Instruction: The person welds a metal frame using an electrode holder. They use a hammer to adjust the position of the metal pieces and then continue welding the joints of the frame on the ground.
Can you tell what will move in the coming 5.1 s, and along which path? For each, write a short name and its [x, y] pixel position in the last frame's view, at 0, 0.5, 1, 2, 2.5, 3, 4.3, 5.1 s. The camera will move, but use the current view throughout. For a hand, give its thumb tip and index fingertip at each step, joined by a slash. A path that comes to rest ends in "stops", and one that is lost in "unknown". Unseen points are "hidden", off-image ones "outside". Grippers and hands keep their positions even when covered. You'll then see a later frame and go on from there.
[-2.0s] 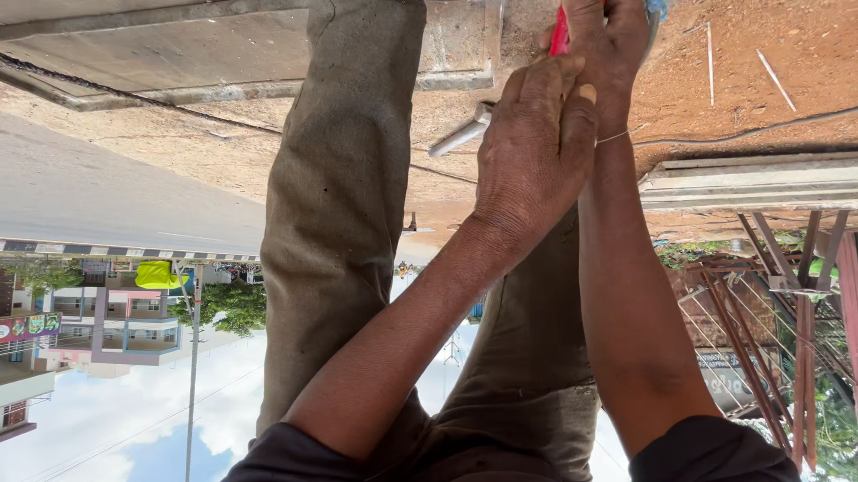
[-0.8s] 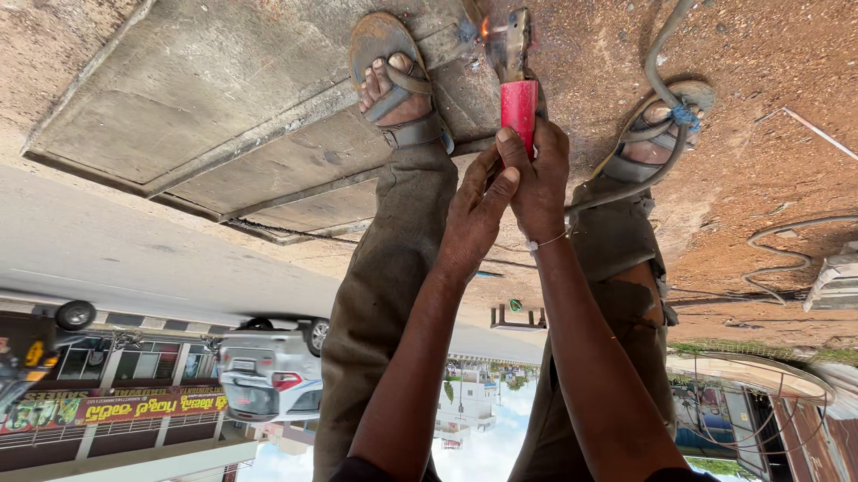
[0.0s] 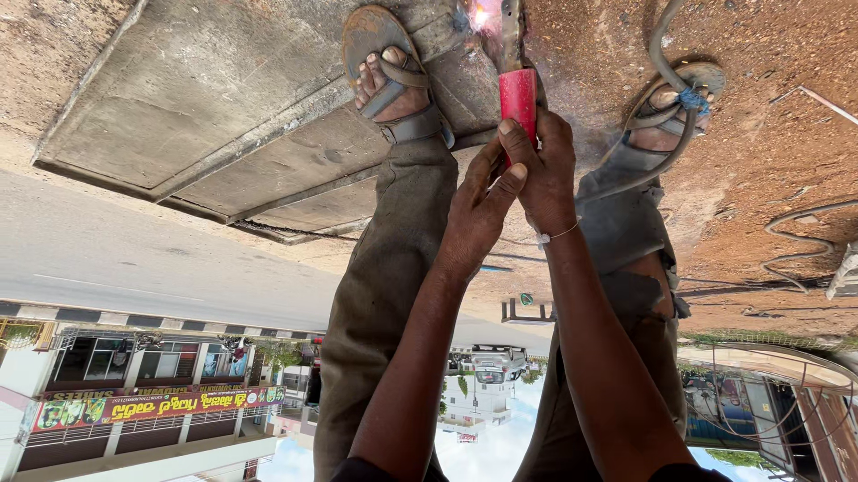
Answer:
right hand: [506, 125]/[514, 123] [516, 119]/[521, 116] [508, 117]/[515, 116] [513, 121]/[517, 112] [509, 123]/[511, 122] [516, 123]/[520, 114] [519, 116]/[523, 105] [510, 111]/[514, 104]

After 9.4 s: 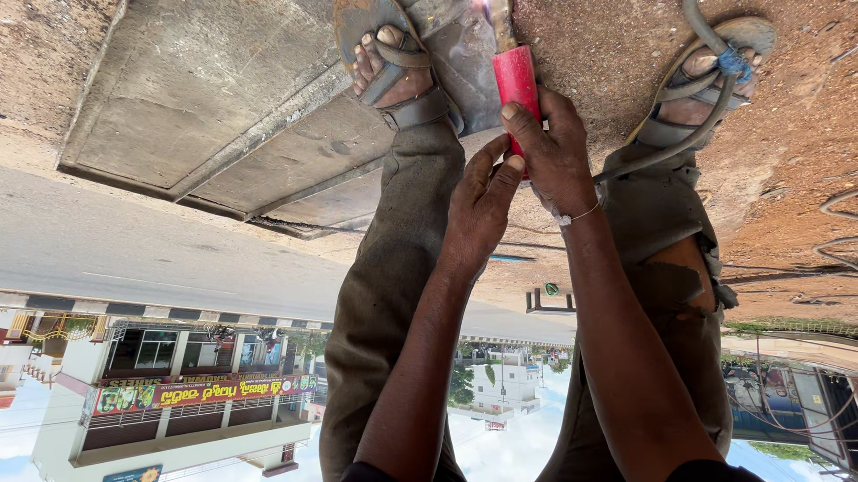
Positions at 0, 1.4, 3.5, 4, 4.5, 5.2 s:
red-handled electrode holder: [513, 70] [516, 71] hidden hidden hidden outside
long welding rod: hidden hidden [725, 91] [438, 116] [468, 88] outside
left hand: [516, 159]/[507, 138] [517, 159]/[508, 137] [577, 161]/[551, 122] [476, 146]/[480, 112] [488, 143]/[486, 96] outside/[500, 470]
right hand: [511, 106]/[511, 91] [515, 110]/[512, 91] [684, 83]/[699, 71] unknown

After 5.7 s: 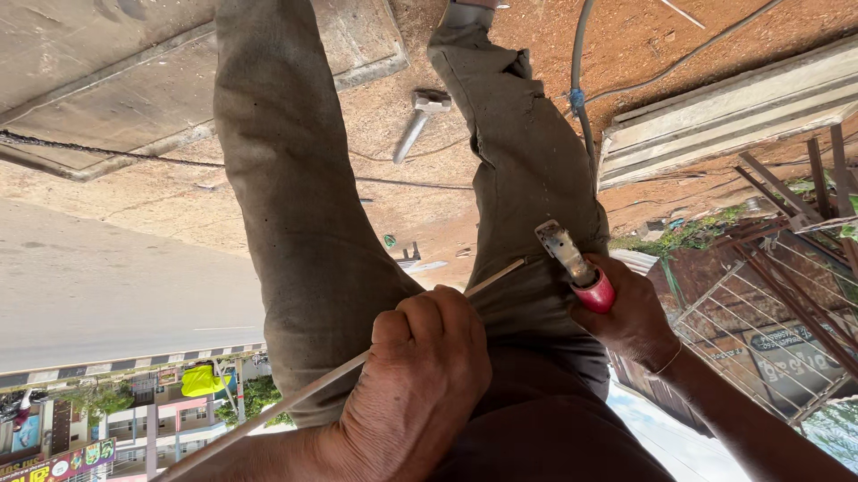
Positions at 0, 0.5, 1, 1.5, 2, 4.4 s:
red-handled electrode holder: [581, 272] [578, 263] [581, 261] [587, 263] [608, 282] hidden
long welding rod: [342, 370] [310, 337] [269, 266] [380, 277] [408, 270] hidden
left hand: [425, 327]/[409, 338] [412, 301]/[409, 281] [250, 296]/[236, 282] [383, 283]/[375, 272] [398, 279]/[389, 255] [383, 150]/[370, 145]

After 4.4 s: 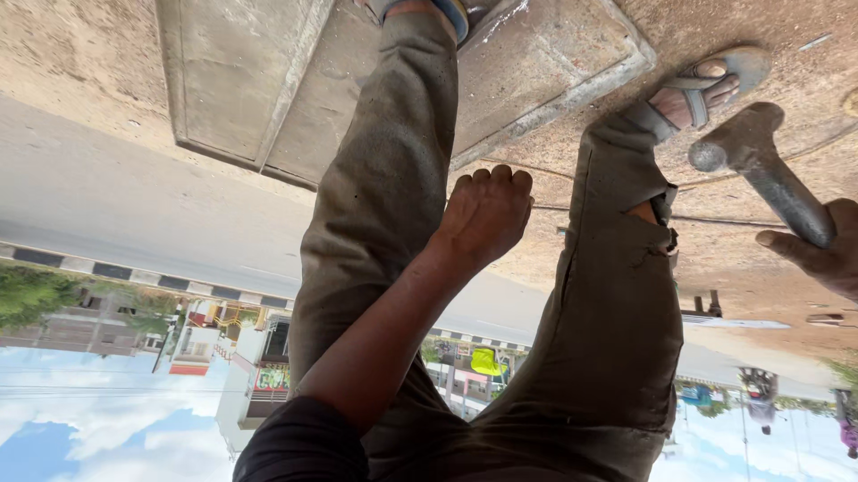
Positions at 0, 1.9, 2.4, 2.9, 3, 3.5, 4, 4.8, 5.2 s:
left hand: [529, 202]/[515, 196] [559, 196]/[557, 185] [557, 198]/[554, 181] [566, 197]/[563, 185] [566, 199]/[564, 189] [553, 208]/[555, 185] [554, 193]/[553, 178] [525, 113]/[523, 104] [524, 71]/[528, 67]

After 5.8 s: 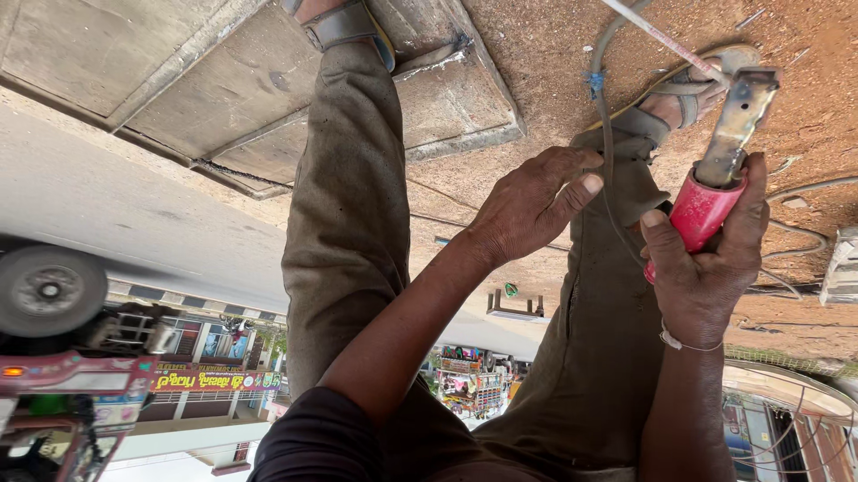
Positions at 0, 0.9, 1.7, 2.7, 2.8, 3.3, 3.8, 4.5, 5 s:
red-handled electrode holder: [711, 185] [675, 188] [664, 168] [654, 162] [664, 166] [635, 164] [667, 143] [666, 128] [704, 125]
long welding rod: [657, 33] [550, 23] outside outside outside [504, 4] [618, 23] outside outside
left hand: [598, 180]/[593, 161] [609, 191]/[595, 161] [617, 214]/[625, 169] [629, 239]/[599, 156] [639, 245]/[608, 155] [624, 235]/[603, 154] [626, 245]/[605, 158] [625, 204]/[615, 131] [638, 223]/[629, 141]
right hand: [649, 215]/[752, 169] [623, 212]/[646, 176] [600, 206]/[683, 145] [593, 185]/[608, 163] [598, 187]/[675, 148] [597, 170]/[605, 151] [614, 171]/[628, 157] [603, 159]/[701, 119] [610, 167]/[706, 117]

